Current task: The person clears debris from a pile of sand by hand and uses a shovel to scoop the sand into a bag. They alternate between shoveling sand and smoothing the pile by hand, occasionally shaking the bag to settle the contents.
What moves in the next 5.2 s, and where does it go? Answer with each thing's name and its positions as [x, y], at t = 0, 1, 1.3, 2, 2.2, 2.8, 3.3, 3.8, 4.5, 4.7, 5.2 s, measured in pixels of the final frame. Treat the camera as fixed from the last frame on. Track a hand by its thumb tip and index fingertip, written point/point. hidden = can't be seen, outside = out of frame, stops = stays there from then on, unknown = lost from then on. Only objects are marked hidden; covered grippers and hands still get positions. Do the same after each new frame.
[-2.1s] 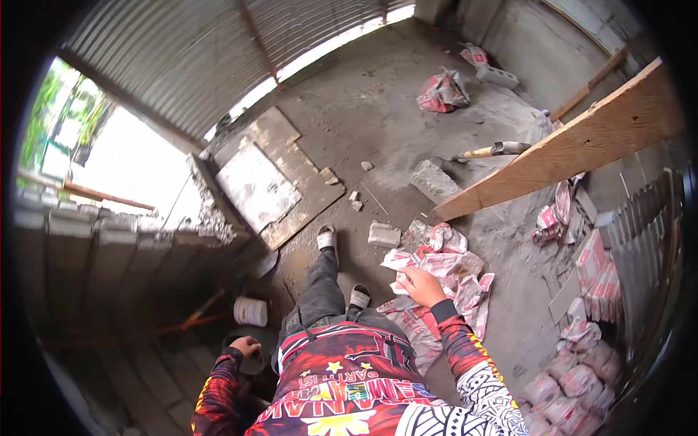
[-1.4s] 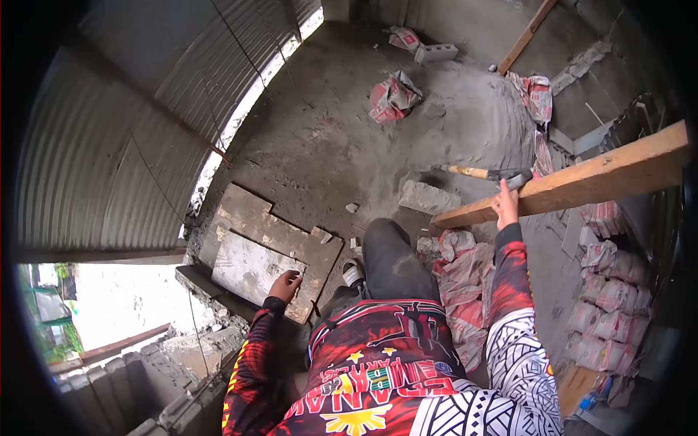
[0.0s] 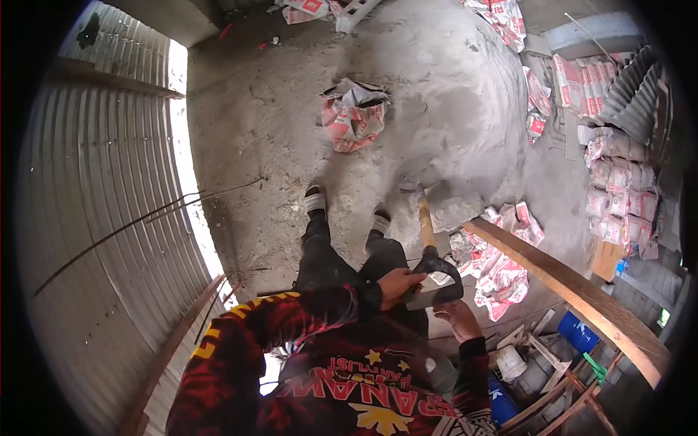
metal shovel with wooden handle: [425, 218] [432, 226] [427, 229] [422, 239] [419, 238] [418, 239] [413, 242] stops
left hand: [425, 269]/[425, 279] [353, 217]/[347, 217] [368, 185]/[363, 185] [377, 157]/[371, 154] [367, 161]/[363, 161] [370, 160]/[370, 155] [366, 163]/[364, 155] [367, 158]/[365, 151] [364, 155]/[359, 151] [357, 161]/[354, 156] [363, 166]/[364, 160]
right hand: [445, 299]/[437, 295] [430, 257]/[431, 260] [434, 247]/[431, 254] [418, 244]/[414, 257] [417, 240]/[413, 253] [411, 247]/[408, 259] stops

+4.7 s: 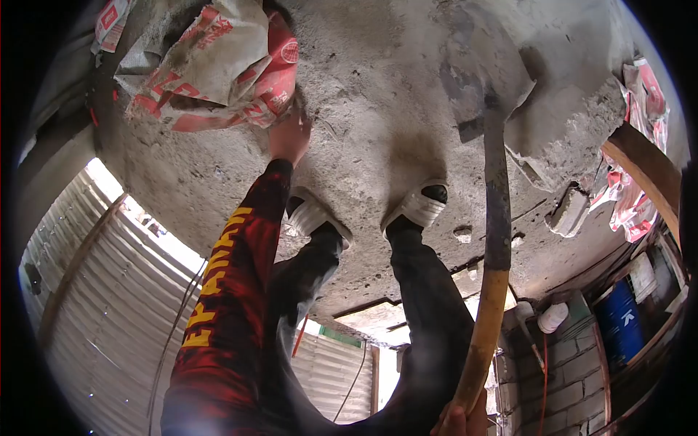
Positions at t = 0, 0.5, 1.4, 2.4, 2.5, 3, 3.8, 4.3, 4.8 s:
metal shovel with wooden handle: [498, 229] [502, 228] [505, 228] [512, 224] stops
left hand: [305, 120]/[295, 113] [323, 120]/[318, 108] [305, 151]/[300, 144] [289, 147]/[281, 135] [296, 135]/[291, 127] [278, 170]/[269, 159] [313, 149]/[308, 147] [272, 182]/[263, 171] [277, 150]/[273, 143]
right hand: [465, 399]/[468, 382] [468, 397]/[471, 381] [466, 398]/[472, 382] [466, 409]/[478, 388] [467, 410]/[479, 389] [472, 411]/[488, 383] [459, 419]/[471, 392] [461, 422]/[473, 396] [467, 418]/[470, 405]

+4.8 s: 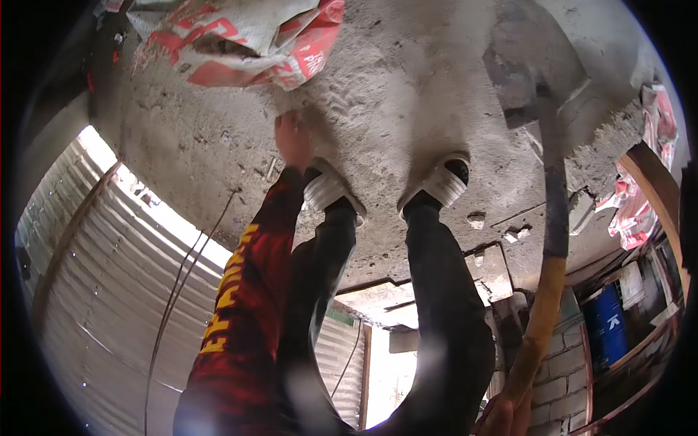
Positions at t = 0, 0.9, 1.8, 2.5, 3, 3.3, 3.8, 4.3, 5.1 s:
metal shovel with wooden handle: [556, 220] [548, 217] [556, 216] [578, 246] [574, 245] [573, 218] [551, 177] [572, 167] [552, 166]
red and white woven sack: [242, 37] [242, 37] [242, 37] [242, 37] [242, 37] [242, 37] outside [260, 26] [268, 14]
left hand: [302, 115]/[297, 107] [446, 76]/[453, 54] [410, 79]/[407, 60] [439, 143]/[426, 90] [308, 400]/[306, 372] [257, 386]/[262, 360] outside [355, 25]/[344, 26] outside
right hand: [515, 402]/[507, 390] [520, 391]/[508, 384] [524, 399]/[519, 382] [589, 265]/[561, 266] [580, 200]/[564, 210] [572, 194]/[561, 206] [539, 176]/[536, 195] [571, 164]/[557, 197] [547, 166]/[542, 202]

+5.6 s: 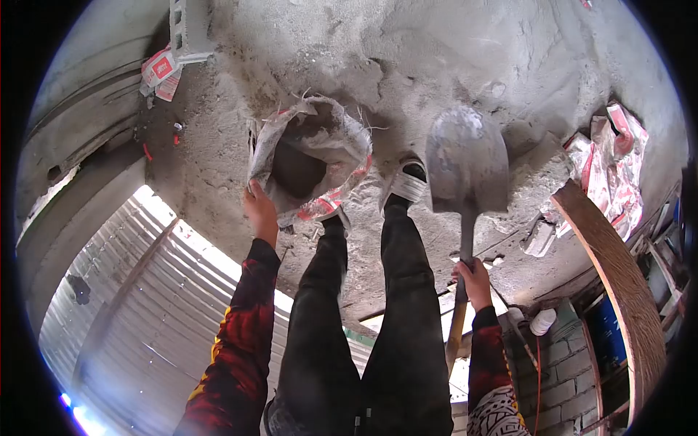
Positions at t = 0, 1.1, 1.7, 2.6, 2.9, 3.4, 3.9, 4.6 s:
metal shovel with wooden handle: [467, 245] [424, 155] [417, 144] [408, 203] [333, 194] [318, 211] [441, 255] [446, 154]
red and white woven sack: [311, 158] [317, 166] [318, 160] [296, 159] [288, 159] [283, 158] [314, 159] [315, 161]
left hand: [252, 177]/[252, 181] [268, 180]/[280, 180] [259, 181]/[272, 183] [257, 185]/[269, 188] [252, 190]/[264, 192] [237, 192]/[248, 196] [245, 179]/[255, 173] [247, 175]/[260, 175]
right hand: [460, 259]/[461, 261] [407, 151]/[418, 160] [407, 147]/[410, 150] [405, 219]/[416, 214] [326, 207]/[347, 197] [313, 231]/[330, 223] [439, 258]/[437, 271] [440, 126]/[438, 146]

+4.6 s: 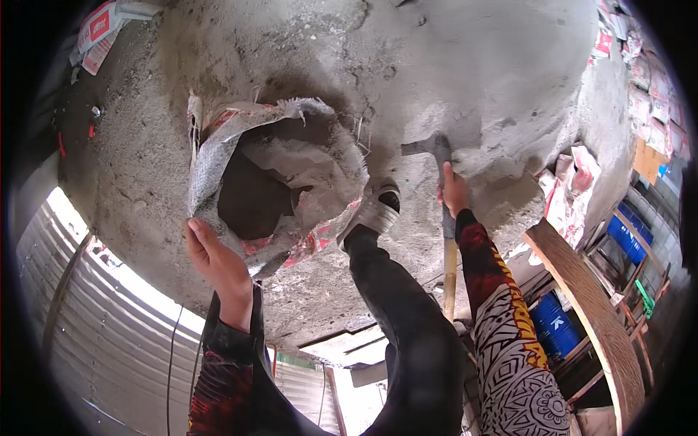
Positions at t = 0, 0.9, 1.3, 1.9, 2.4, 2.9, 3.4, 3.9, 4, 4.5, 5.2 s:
metal shovel with wooden handle: [447, 191] [455, 213] [472, 254] [335, 244] [286, 303] [452, 309] [453, 311] [501, 195] [493, 195] [479, 223] [413, 260]
red and white woven sack: [277, 183] [264, 188] [228, 194] [157, 207] [150, 202] [207, 192] [271, 168] [278, 162] [282, 162] [275, 173] [180, 199]
left hand: [191, 217]/[211, 214] [196, 226]/[213, 236] [199, 223]/[216, 224] [173, 227]/[187, 220] [152, 238]/[168, 231] [169, 215]/[185, 223] [206, 198]/[211, 194] [221, 189]/[222, 190] [226, 191]/[226, 191] [211, 208]/[220, 207] [183, 221]/[193, 212]
right hand: [446, 159]/[437, 180] [442, 215]/[445, 223] [462, 262]/[467, 266] [319, 266]/[357, 253] [276, 325]/[307, 309] [438, 321]/[444, 317] [462, 301]/[443, 315] [513, 165]/[496, 186] [505, 167]/[487, 187] [471, 211]/[471, 225] [400, 276]/[418, 278]

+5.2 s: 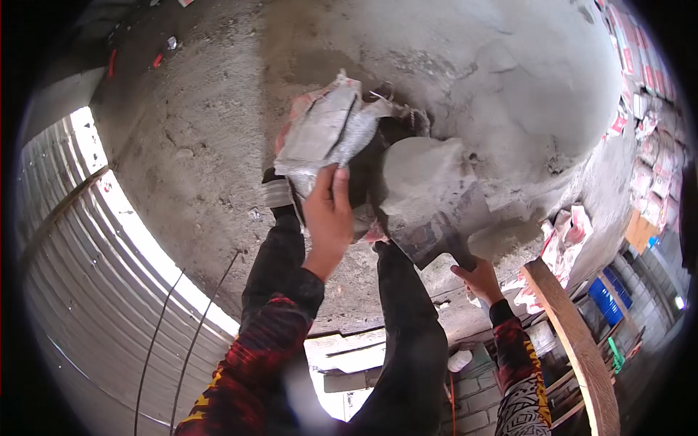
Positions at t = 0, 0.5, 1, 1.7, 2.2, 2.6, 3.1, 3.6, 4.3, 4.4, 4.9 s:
metal shovel with wooden handle: [462, 255] [440, 235] [445, 323] [473, 331] [509, 220] [503, 232] [482, 271] [448, 231] [479, 322] [512, 334] [555, 165]
red and white woven sack: [338, 150] [299, 149] [291, 146] [379, 169] [380, 167] [381, 165] [378, 161] [306, 145] [291, 146] [299, 145] [329, 150]
left hand: [341, 169]/[340, 166] [322, 181]/[324, 178] [308, 177]/[312, 172] [323, 168]/[323, 162] [339, 161]/[330, 158] [333, 165]/[328, 160] [340, 165]/[340, 161] [334, 170]/[334, 166] [317, 168]/[319, 163] [320, 167]/[321, 162] [323, 165]/[324, 163]
right hand: [453, 265]/[462, 271] [436, 245]/[466, 250] [442, 343]/[449, 347] [478, 329]/[466, 344] [517, 203]/[504, 218] [506, 225]/[497, 238] [487, 275]/[481, 287] [453, 242]/[475, 246] [477, 353]/[494, 345] [510, 364]/[523, 350] [548, 154]/[550, 151]

